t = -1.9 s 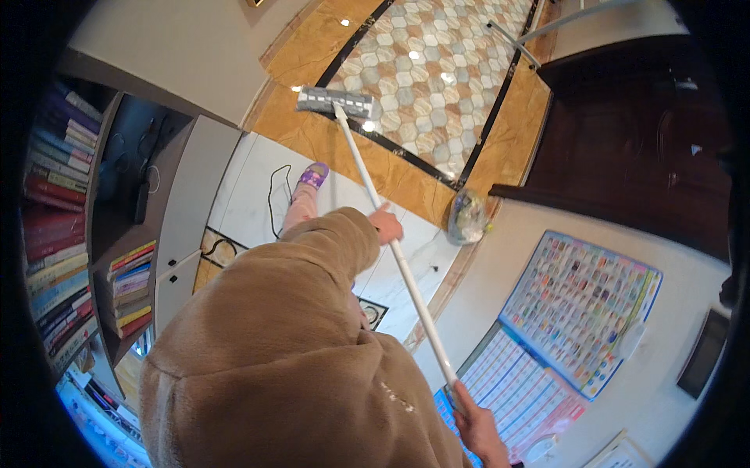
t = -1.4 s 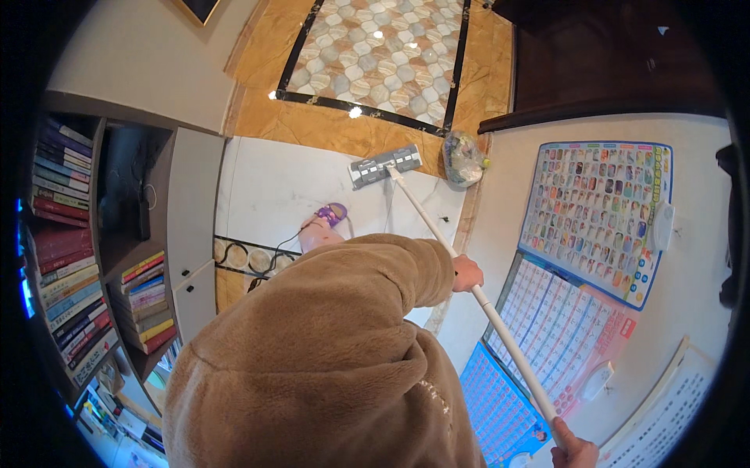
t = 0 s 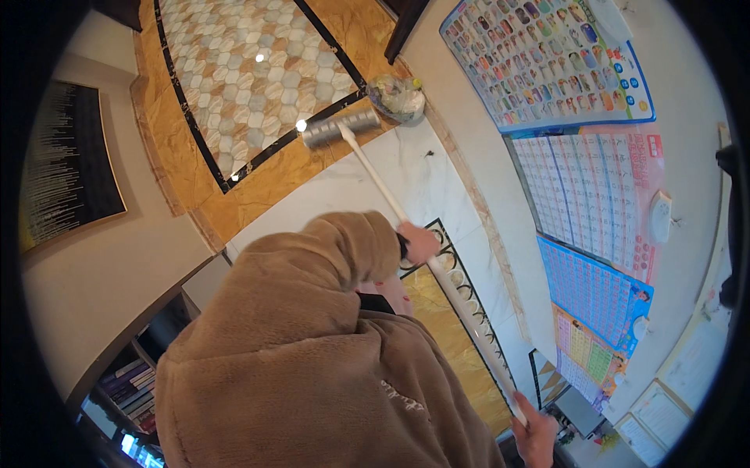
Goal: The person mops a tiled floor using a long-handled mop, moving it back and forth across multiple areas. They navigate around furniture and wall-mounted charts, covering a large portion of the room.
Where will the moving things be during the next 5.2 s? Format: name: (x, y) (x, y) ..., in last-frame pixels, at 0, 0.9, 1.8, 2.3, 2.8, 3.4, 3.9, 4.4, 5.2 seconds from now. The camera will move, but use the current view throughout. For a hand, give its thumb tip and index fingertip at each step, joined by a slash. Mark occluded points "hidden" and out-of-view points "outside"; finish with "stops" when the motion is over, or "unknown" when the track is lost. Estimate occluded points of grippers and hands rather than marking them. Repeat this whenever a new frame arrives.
white long-handled flat mop: (396, 208) (447, 274) (360, 237) (435, 284) (311, 262) (369, 260) (477, 254) (323, 332) (294, 359)
left hand: (419, 254)/(421, 253) (458, 304)/(462, 304) (395, 250)/(403, 246) (493, 316)/(494, 316) (364, 249)/(367, 246) (409, 252)/(413, 249) (529, 242)/(531, 238) (351, 287)/(351, 278) (321, 303)/(319, 299)
right hand: (516, 421)/(519, 395) (533, 429)/(533, 409) (503, 355)/(495, 331) (594, 412)/(591, 389) (531, 320)/(503, 294) (570, 310)/(549, 292) (671, 313)/(661, 290) (520, 327)/(487, 325) (450, 406)/(403, 395)

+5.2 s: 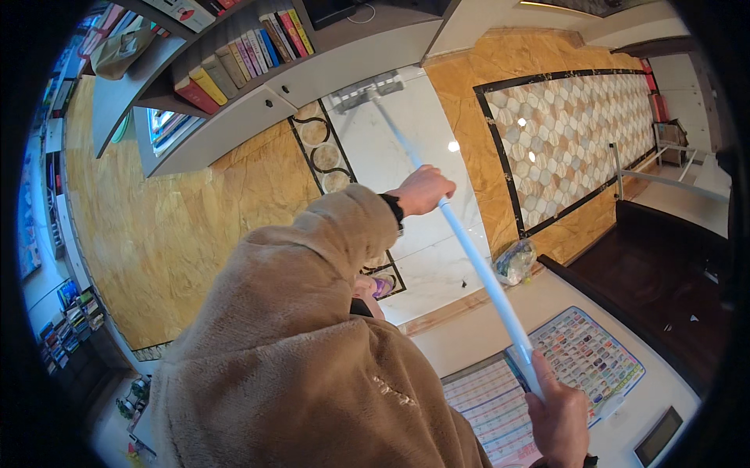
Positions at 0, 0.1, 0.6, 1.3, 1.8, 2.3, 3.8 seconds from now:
white long-handled flat mop: (415, 159) (403, 169) (445, 286) (438, 174) (391, 132) (361, 157) (427, 360)
left hand: (435, 198)/(444, 199) (422, 205)/(431, 207) (452, 327)/(454, 328) (452, 219)/(466, 222) (437, 174)/(444, 172) (399, 203)/(409, 196) (409, 376)/(411, 378)
right hand: (531, 399)/(536, 356) (519, 409)/(525, 366) outside/(519, 463) (532, 439)/(550, 404) (552, 414)/(555, 353) (533, 426)/(538, 377) outside

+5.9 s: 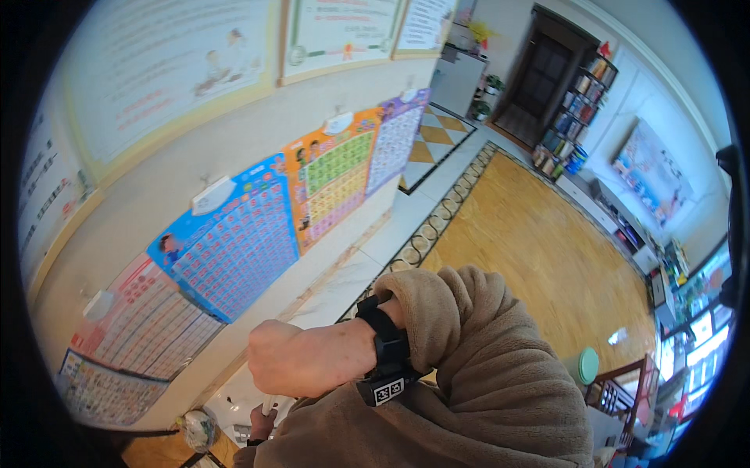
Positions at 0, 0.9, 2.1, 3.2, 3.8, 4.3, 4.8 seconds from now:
white long-handled flat mop: (268, 406) (276, 402) (298, 394) (262, 384) (275, 363) (240, 362) (281, 348)
left hand: (273, 411)/(273, 406) (317, 396)/(312, 393) (317, 366)/(314, 361) (302, 361)/(299, 355) (312, 345)/(310, 340) (248, 363)/(248, 356) (315, 333)/(317, 327)
right hand: (293, 380)/(299, 369) (408, 325)/(372, 326) (372, 260)/(353, 266) (375, 310)/(346, 315) (399, 286)/(375, 285) (295, 323)/(289, 315) (408, 253)/(382, 254)

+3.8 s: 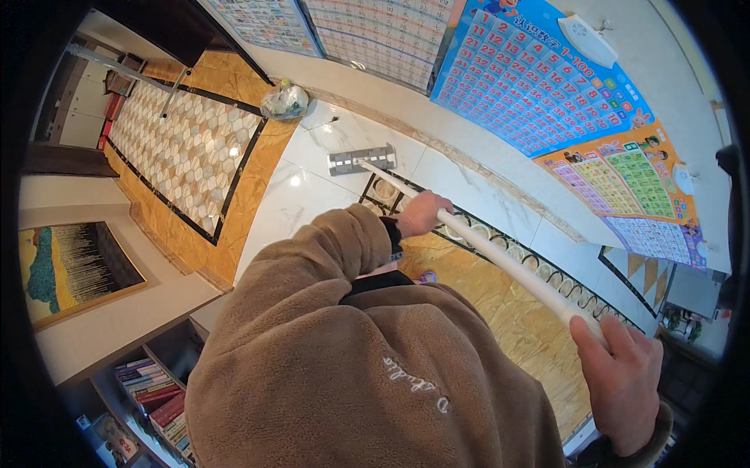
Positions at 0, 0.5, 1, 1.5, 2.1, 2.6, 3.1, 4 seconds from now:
white long-handled flat mop: (408, 192) (385, 148) (429, 190) (395, 139) (463, 190) (424, 170) (528, 270) (502, 163)
left hand: (437, 215)/(442, 212) (379, 151)/(388, 148) (452, 214)/(459, 214) (390, 151)/(399, 146) (477, 230)/(484, 228) (406, 177)/(411, 176) (525, 305)/(524, 306) (514, 221)/(519, 218)
right hand: (586, 351)/(584, 321) (507, 226)/(513, 213) (611, 336)/(609, 307) (553, 222)/(538, 181) (625, 367)/(640, 331) (548, 270)/(550, 258) (614, 439)/(626, 423) (672, 318)/(678, 280)

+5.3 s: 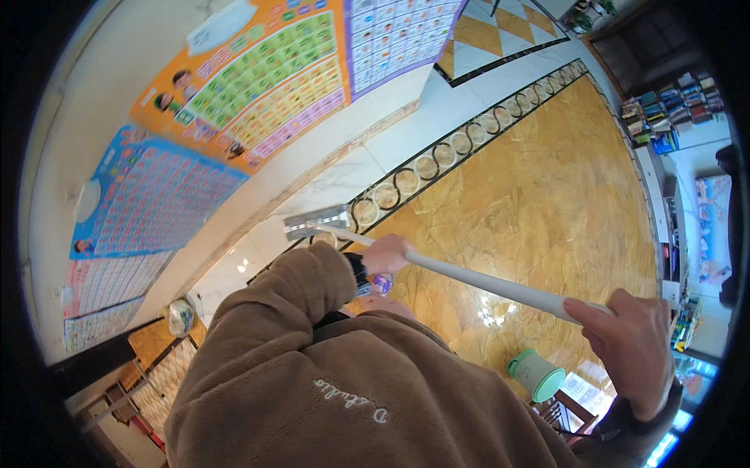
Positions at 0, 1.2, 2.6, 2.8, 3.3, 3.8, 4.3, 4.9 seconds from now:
white long-handled flat mop: (363, 241) (512, 34) outside outside outside outside outside outside
left hand: (409, 261)/(409, 262) (512, 78)/(515, 78) outside outside outside outside outside outside
right hand: (593, 329)/(580, 307) (607, 65)/(595, 55) outside outside outside outside outside outside

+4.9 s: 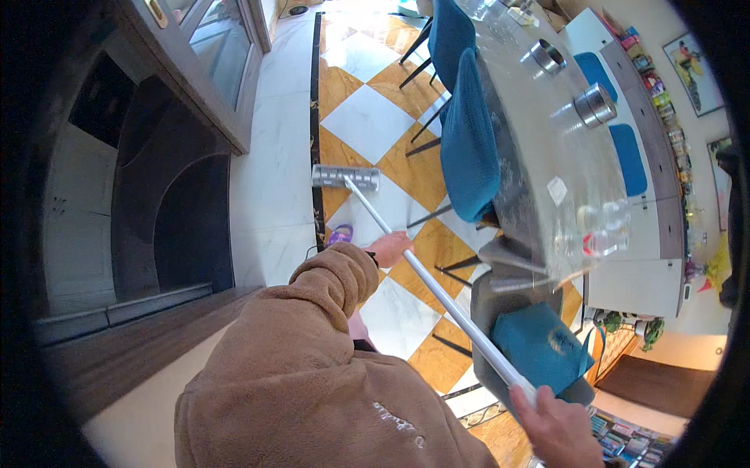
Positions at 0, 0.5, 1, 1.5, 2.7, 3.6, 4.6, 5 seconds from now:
white long-handled flat mop: (386, 228) (382, 333) (293, 125) (298, 144) (349, 137) (401, 277) outside outside
left hand: (399, 255)/(406, 254) (411, 348)/(420, 346) (331, 159)/(338, 147) (321, 174)/(334, 170) (372, 176)/(380, 161) (388, 266)/(409, 262) (344, 275)/(352, 267) (370, 318)/(393, 311)
right hand: (541, 417)/(524, 391) outside (362, 230)/(352, 190) (341, 238)/(334, 204) (439, 283)/(438, 257) (447, 414)/(452, 378) outside outside

